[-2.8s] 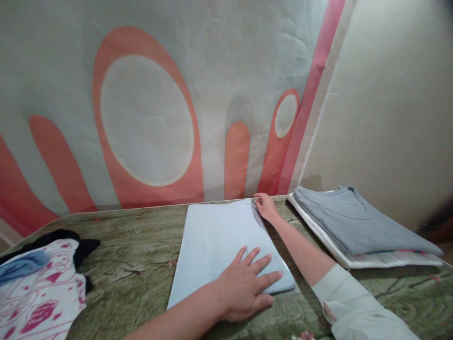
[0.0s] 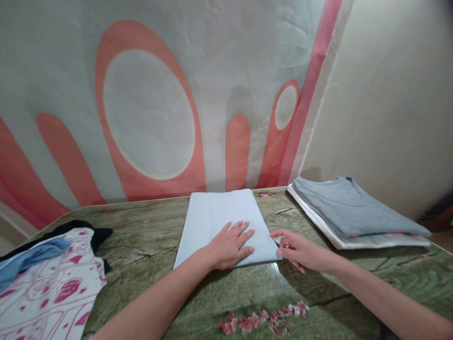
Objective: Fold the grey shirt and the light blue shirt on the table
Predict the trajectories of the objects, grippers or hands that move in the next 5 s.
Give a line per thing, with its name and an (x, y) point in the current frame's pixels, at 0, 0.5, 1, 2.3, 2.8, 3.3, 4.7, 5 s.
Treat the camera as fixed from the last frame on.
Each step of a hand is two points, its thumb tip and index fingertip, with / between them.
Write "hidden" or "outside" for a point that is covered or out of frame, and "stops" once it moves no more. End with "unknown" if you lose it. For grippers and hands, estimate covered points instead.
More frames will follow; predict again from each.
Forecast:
light blue shirt: (225, 219) (212, 232) (212, 232) (224, 230) (225, 232) (225, 231) (238, 283) (238, 283)
left hand: (253, 250)/(256, 233) (253, 251)/(250, 230) (205, 217)/(202, 207) (197, 213)/(194, 205) (196, 202)/(192, 202) (199, 199)/(198, 198) unknown
right hand: (277, 249)/(272, 240) (268, 269)/(256, 243) (268, 271)/(257, 244) (272, 242)/(267, 235) (243, 194)/(247, 188) (242, 193)/(244, 193) unknown

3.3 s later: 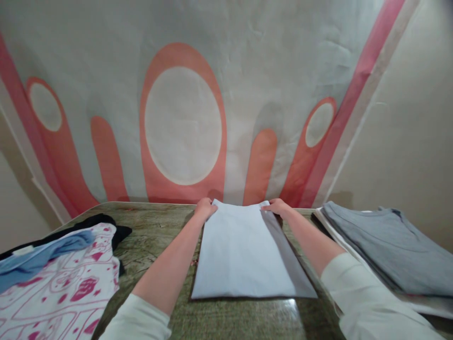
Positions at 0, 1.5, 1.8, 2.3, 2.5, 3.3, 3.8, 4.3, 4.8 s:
light blue shirt: (244, 250) (255, 318) (255, 318) (255, 318) (255, 318) (249, 314) (248, 315) (243, 285) (246, 290)

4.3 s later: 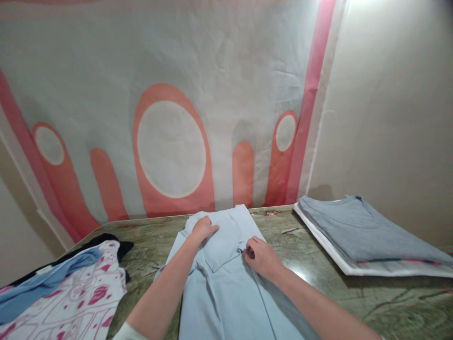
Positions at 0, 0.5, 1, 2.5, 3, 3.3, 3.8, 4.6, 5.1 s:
left hand: (217, 227)/(212, 225) (219, 225)/(216, 224) (217, 229)/(216, 221) (253, 246)/(255, 237) (263, 249)/(262, 236) (263, 249)/(260, 232) (263, 249)/(259, 232) (261, 244)/(259, 229) (257, 247)/(256, 234)
right hand: (249, 253)/(248, 254) (248, 249)/(249, 253) (246, 251)/(248, 255) (244, 275)/(248, 250) (271, 261)/(273, 243) (259, 228)/(256, 220) (257, 216)/(257, 209) (269, 229)/(268, 218) (286, 260)/(284, 244)

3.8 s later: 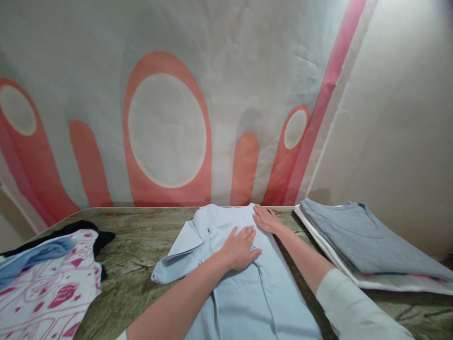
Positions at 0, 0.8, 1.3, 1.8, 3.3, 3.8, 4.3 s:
light blue shirt: (241, 281) (241, 281) (241, 281) (241, 281) outside outside outside
left hand: (262, 251)/(258, 232) (260, 245)/(257, 229) (255, 249)/(254, 234) (255, 273)/(256, 252) (232, 248)/(236, 236) (179, 245)/(176, 237) (204, 199)/(210, 205)
right hand: (255, 214)/(255, 206) (269, 229)/(267, 218) (286, 265)/(284, 246) (295, 334)/(286, 287) outside (220, 258)/(219, 240) (205, 261)/(204, 247)

